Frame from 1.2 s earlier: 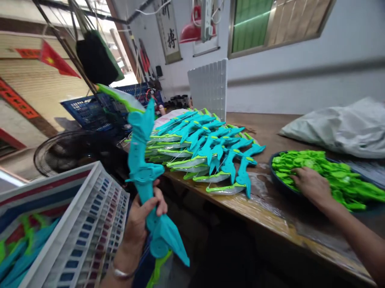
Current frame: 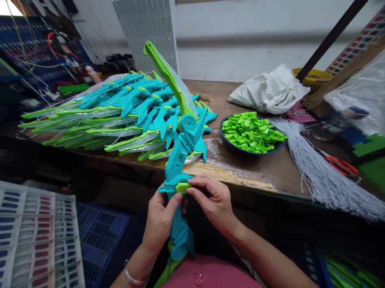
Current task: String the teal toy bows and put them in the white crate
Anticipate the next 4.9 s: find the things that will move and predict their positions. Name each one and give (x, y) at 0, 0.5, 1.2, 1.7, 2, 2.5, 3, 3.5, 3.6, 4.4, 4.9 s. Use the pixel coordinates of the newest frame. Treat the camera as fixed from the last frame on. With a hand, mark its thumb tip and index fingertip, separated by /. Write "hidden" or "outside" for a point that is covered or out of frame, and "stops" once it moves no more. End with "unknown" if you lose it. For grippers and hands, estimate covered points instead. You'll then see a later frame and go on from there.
teal toy bow with green limbs: (176, 186) (179, 191) (174, 191) (170, 185) (167, 181) (173, 190) (173, 195) (173, 199) (172, 199) (187, 219) (176, 215)
small green plastic cap: (182, 187) (185, 191) (178, 194) hidden hidden hidden hidden hidden hidden hidden hidden
small green plastic cap: hidden hidden hidden hidden (227, 141) (178, 192) (174, 196) (175, 201) (175, 202) hidden hidden
left hand: (181, 193)/(179, 191) (183, 194)/(181, 193) (176, 196)/(167, 183) unknown
right hand: (188, 188)/(188, 185) (185, 194)/(188, 181) (201, 178)/(201, 167) (238, 140)/(236, 138) (228, 142)/(225, 137) (182, 193)/(181, 192) (182, 196)/(175, 196) (183, 203)/(179, 203) (183, 204)/(180, 201) (190, 223)/(186, 220) (270, 186)/(264, 185)

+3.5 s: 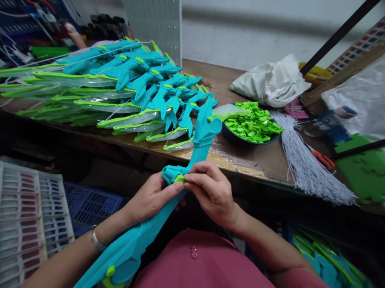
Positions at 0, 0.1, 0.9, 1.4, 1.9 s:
teal toy bow with green limbs: (176, 178) (176, 177) (187, 198) (174, 195) (166, 192)
left hand: (187, 182)/(186, 188) (185, 182)/(185, 188) (191, 206)/(185, 211) unknown
right hand: (187, 181)/(184, 181) (187, 182)/(185, 179) (190, 202)/(186, 199) (264, 172)/(258, 171) (287, 172)/(294, 174)

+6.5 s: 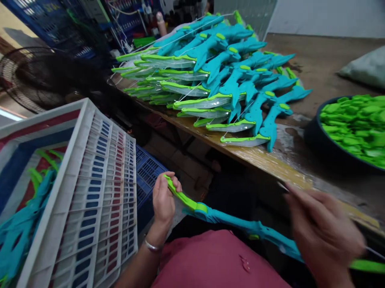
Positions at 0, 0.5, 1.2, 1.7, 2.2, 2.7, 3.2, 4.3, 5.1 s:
teal toy bow with green limbs: (255, 230) (222, 234) (216, 229) (216, 223) (209, 224) (214, 222) stops
white bowstring: (286, 189) (176, 219) (175, 209) (244, 206) (201, 192) (258, 215) (258, 215) (264, 221) (254, 213)
left hand: (164, 175)/(173, 175) (154, 217)/(171, 218) (167, 198)/(181, 201) (184, 190)/(192, 187) (191, 192)/(195, 196) (189, 190)/(194, 195) (191, 183)/(193, 192) (195, 190)/(195, 197) (193, 185)/(193, 198)
right hand: (274, 193)/(273, 182) (192, 216)/(180, 220) (187, 211)/(177, 209) (192, 196)/(185, 196) (214, 190)/(207, 195) (189, 190)/(197, 194) (196, 190)/(195, 195) (199, 189)/(200, 194) (210, 190)/(207, 197)

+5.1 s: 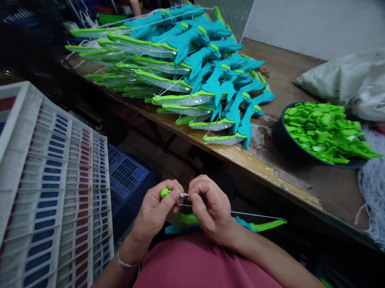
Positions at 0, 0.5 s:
white bowstring: (238, 213) (249, 217)
right hand: (196, 194)/(192, 203) (189, 199)/(189, 205)

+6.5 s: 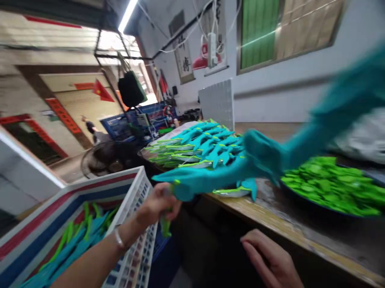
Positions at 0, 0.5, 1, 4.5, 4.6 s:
teal toy bow with green limbs: (263, 158) (256, 269) (236, 229) (155, 205) (170, 208)
left hand: (178, 199)/(175, 208) (236, 279)/(235, 265) outside unknown

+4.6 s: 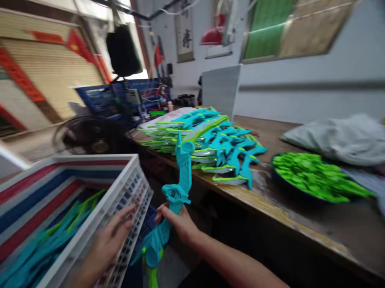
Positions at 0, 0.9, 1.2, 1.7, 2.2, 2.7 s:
teal toy bow with green limbs: (176, 194) (212, 183) (209, 188) (208, 188) (229, 185) (236, 260)
small green plastic cap: hidden hidden hidden (259, 179) (253, 217) (242, 262)
right hand: (161, 206)/(158, 212) (289, 179)/(288, 181) (288, 176)/(291, 179) (261, 182)/(258, 178) (269, 221)/(251, 213) (246, 262)/(241, 258)

